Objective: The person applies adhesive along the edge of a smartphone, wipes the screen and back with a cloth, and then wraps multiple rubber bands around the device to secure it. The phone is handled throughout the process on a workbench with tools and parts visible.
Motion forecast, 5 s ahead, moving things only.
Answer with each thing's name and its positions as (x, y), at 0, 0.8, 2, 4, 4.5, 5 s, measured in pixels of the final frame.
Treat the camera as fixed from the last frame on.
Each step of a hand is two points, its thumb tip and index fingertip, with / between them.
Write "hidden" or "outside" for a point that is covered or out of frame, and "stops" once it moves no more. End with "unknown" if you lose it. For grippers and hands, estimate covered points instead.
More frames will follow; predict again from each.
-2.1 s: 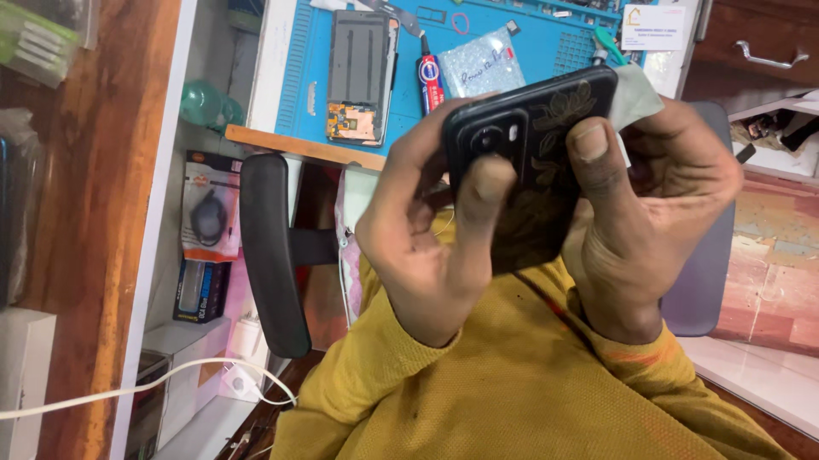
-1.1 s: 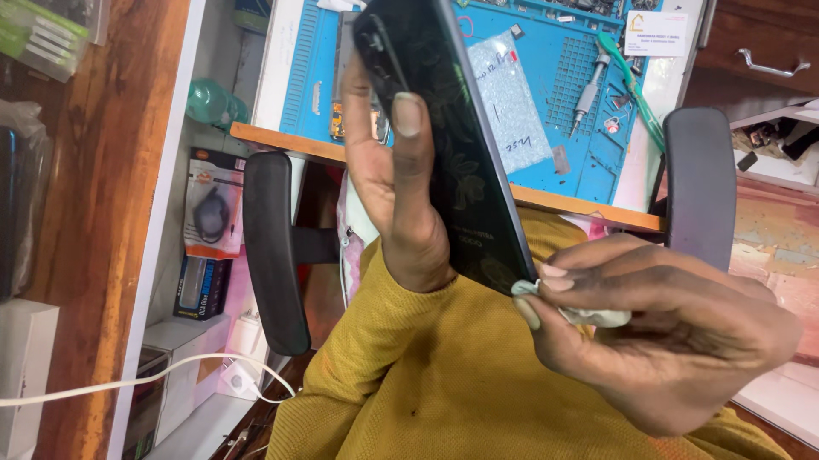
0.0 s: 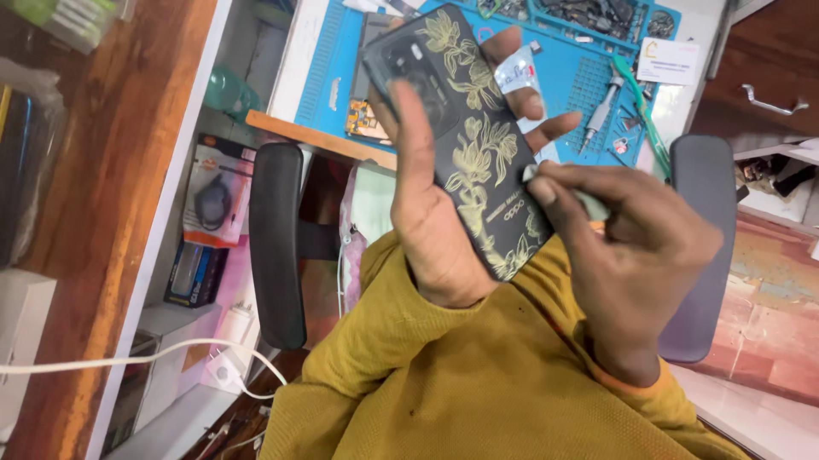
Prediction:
black smartphone with floral back: (463, 141) (427, 130) (399, 141) (447, 21) (529, 0) (512, 9)
small white wiping cloth: (563, 189) (498, 200) (462, 146) outside stops
left hand: (386, 98)/(440, 41) (412, 93)/(393, 51) (386, 129)/(324, 87) (472, 5)/outside outside outside
right hand: (540, 182)/(549, 165) (500, 242)/(520, 220) (465, 232)/(465, 197) unknown

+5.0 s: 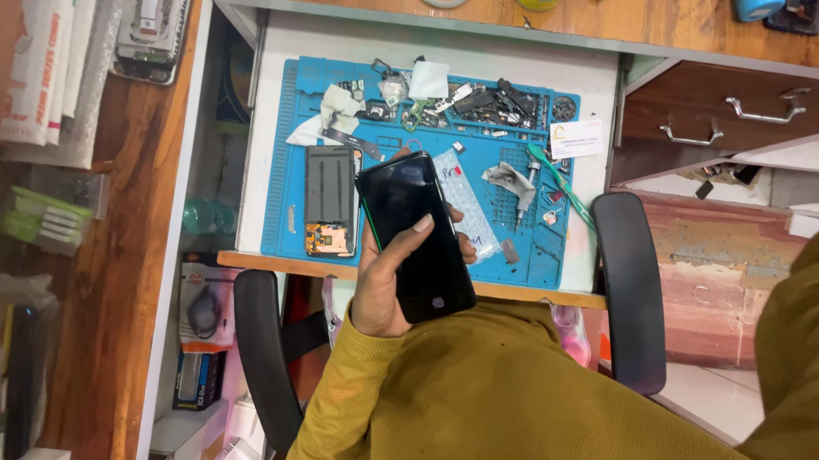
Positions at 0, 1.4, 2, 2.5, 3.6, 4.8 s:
black smartphone with floral back: (416, 236) (428, 225) (443, 196) (458, 195) (521, 268) (435, 195)
yellow rubber band: hidden (503, 172) (484, 197) (592, 239) (561, 259) (455, 194)
left hand: (425, 223)/(409, 160) (441, 204)/(433, 165) (485, 196)/(478, 196) (492, 216)/(484, 189) (534, 288)/(552, 233) (434, 161)/(441, 143)
right hand: (793, 58)/(787, 49) (515, 174)/(512, 163) (507, 210)/(501, 206) (595, 253)/(582, 202) (548, 349)/(513, 187) (511, 256)/(511, 213)

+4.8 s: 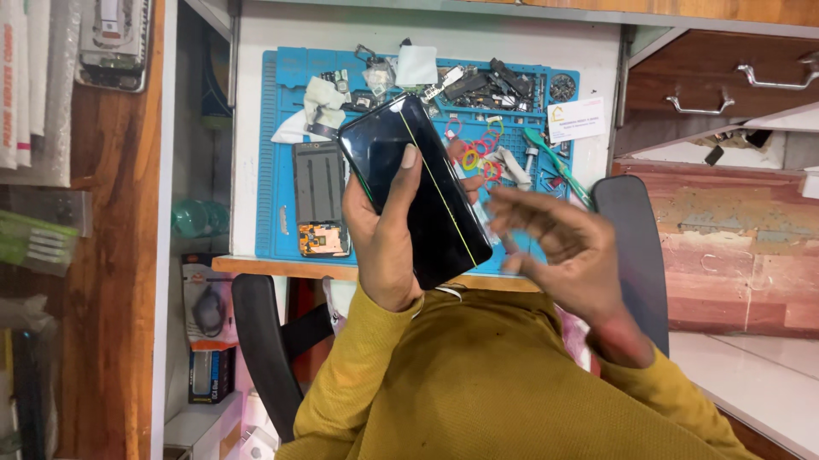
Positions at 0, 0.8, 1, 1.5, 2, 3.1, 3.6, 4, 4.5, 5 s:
black smartphone with floral back: (416, 192) (425, 194) (449, 229) (461, 248) (391, 178) (420, 257) (422, 243) (415, 219) (408, 160) (464, 192)
yellow rubber band: (438, 189) (445, 184) (471, 230) (483, 252) (415, 175) (411, 244) (404, 241) (400, 213) (389, 156) (440, 188)
yellow rubber band: hidden hidden hidden hidden hidden hidden hidden (495, 165) (474, 191) (563, 236)
left hand: (412, 156)/(420, 134) (419, 159)/(424, 140) (457, 192)/(473, 178) (473, 211)/(491, 198) (383, 139)/(388, 122) (333, 199)/(402, 210) (426, 238)/(404, 170) (440, 207)/(425, 165) (459, 178)/(440, 178) (499, 214)/(419, 120)
right hand: (501, 249)/(500, 203) (493, 246)/(486, 211) (535, 185)/(518, 125) (509, 163)/(509, 145) (473, 214)/(459, 162) (473, 222)/(458, 221) (512, 159)/(512, 147) (499, 157)/(498, 147) (520, 203)/(495, 203) (553, 279)/(535, 175)

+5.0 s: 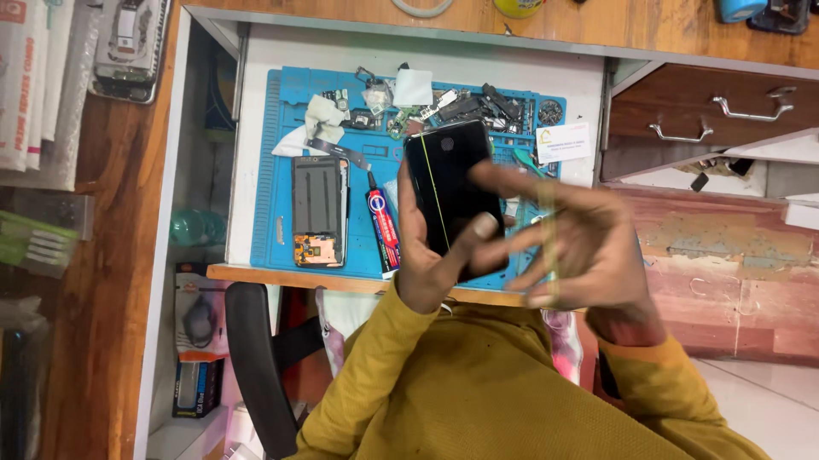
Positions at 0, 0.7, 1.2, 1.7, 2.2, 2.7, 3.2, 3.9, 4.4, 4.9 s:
black smartphone with floral back: (457, 199) (497, 276) (390, 250) (274, 258) (295, 240) (298, 245) (335, 232) (328, 248) (327, 254) (266, 267)
bubble wrap pouch with handwriting: (431, 212) (431, 212) (431, 212) (431, 212) (431, 212) (431, 212) (434, 216) (432, 204) (432, 204) (500, 181)
yellow rubber band: (434, 194) (473, 286) (368, 272) (261, 274) (275, 249) (283, 253) (319, 235) (315, 257) (313, 259) (251, 280)
yellow rubber band: (550, 243) (536, 251) (532, 203) hidden hidden hidden hidden hidden hidden hidden
left hand: (489, 220)/(415, 129) (512, 283)/(543, 234) (431, 246)/(437, 203) (296, 229)/(279, 192) (317, 219)/(308, 185) (319, 224)/(307, 189) (357, 213)/(350, 183) (354, 221)/(340, 185) (352, 229)/(341, 197) (285, 241)/(266, 205)
right hand: (540, 285)/(524, 184) (526, 307)/(486, 207) (520, 225)/(500, 179) (484, 195)/(478, 182) (521, 119)/(529, 98) (416, 194)/(418, 154) (442, 246)/(476, 192) (510, 197)/(509, 188) (483, 227)/(498, 213) (511, 202)/(510, 197)

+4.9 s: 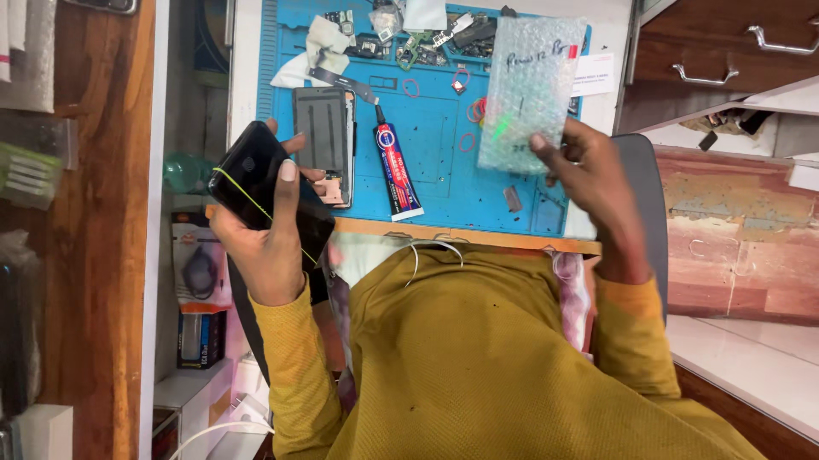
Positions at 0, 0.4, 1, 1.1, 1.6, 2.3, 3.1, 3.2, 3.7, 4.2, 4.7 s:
black smartphone with floral back: (271, 194) (292, 186) (330, 163) (340, 163) (363, 154) (394, 119) (477, 186) (478, 184) (464, 176) (464, 175) (457, 173)
bubble wrap pouch with handwriting: (529, 96) (519, 97) (445, 89) stops
yellow rubber band: (256, 207) (273, 196) (314, 170) (324, 172) (345, 155) (385, 138) (464, 213) (464, 210) (452, 192) (453, 185) (449, 176)
small SIM card tray: (458, 86) (458, 86) (458, 86) (458, 86) (458, 86) (478, 94) (519, 152) (516, 151) hidden hidden hidden
left hand: (292, 166)/(270, 127) (308, 155)/(288, 114) (349, 135)/(330, 90) (357, 136)/(341, 91) (385, 131)/(377, 90) (421, 119)/(418, 78) (503, 179)/(497, 104) (502, 181)/(495, 102) (480, 178)/(485, 113) (488, 178)/(487, 116) (480, 170)/(473, 112)
right hand: (529, 141)/(528, 138) (544, 133)/(533, 139) (484, 92)/(494, 82) (472, 93)/(484, 79) (483, 92)/(482, 85) (484, 90)/(494, 71) (554, 107)/(544, 118) (546, 103)/(538, 113) (506, 125)/(511, 108) (516, 106)/(517, 94) (498, 129)/(489, 112)

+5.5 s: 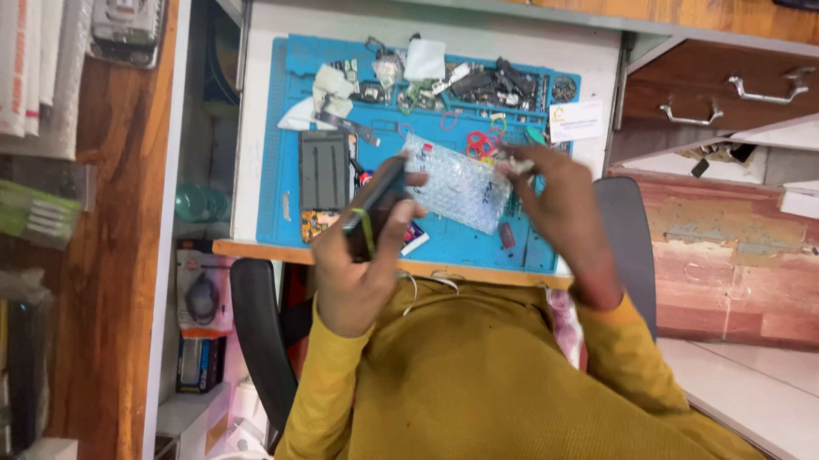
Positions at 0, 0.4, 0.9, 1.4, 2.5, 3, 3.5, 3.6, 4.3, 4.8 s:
black smartphone with floral back: (376, 208) (365, 203) (381, 204) (382, 204) (426, 233) (420, 245) (374, 256) (387, 262) (484, 283) (443, 226)
bubble wrap pouch with handwriting: (457, 184) (448, 177) (424, 186) stops
yellow rubber band: (366, 227) (356, 218) (373, 218) (374, 218) (412, 233) (397, 245) (349, 256) (363, 257) (463, 292) (417, 233)
yellow rubber band: hidden hidden hidden (498, 183) (483, 224) (474, 227) (504, 248) (557, 231) (522, 255) (482, 214)
left hand: (410, 209)/(402, 158) (391, 200)/(388, 165) (406, 204)/(404, 169) (408, 205)/(408, 174) (466, 229)/(464, 189) (458, 241)/(457, 198) (402, 262)/(422, 211) (418, 262)/(440, 219) (495, 296)/(532, 244) (468, 209)/(481, 162)
right hand: (501, 173)/(495, 141) (501, 190)/(491, 174) (485, 180)/(493, 155) (497, 168)/(491, 151) (490, 227)/(486, 225) (490, 223)/(476, 224) (643, 210)/(637, 261) (675, 216)/(662, 251) (510, 309)/(482, 193) (495, 284)/(484, 277)

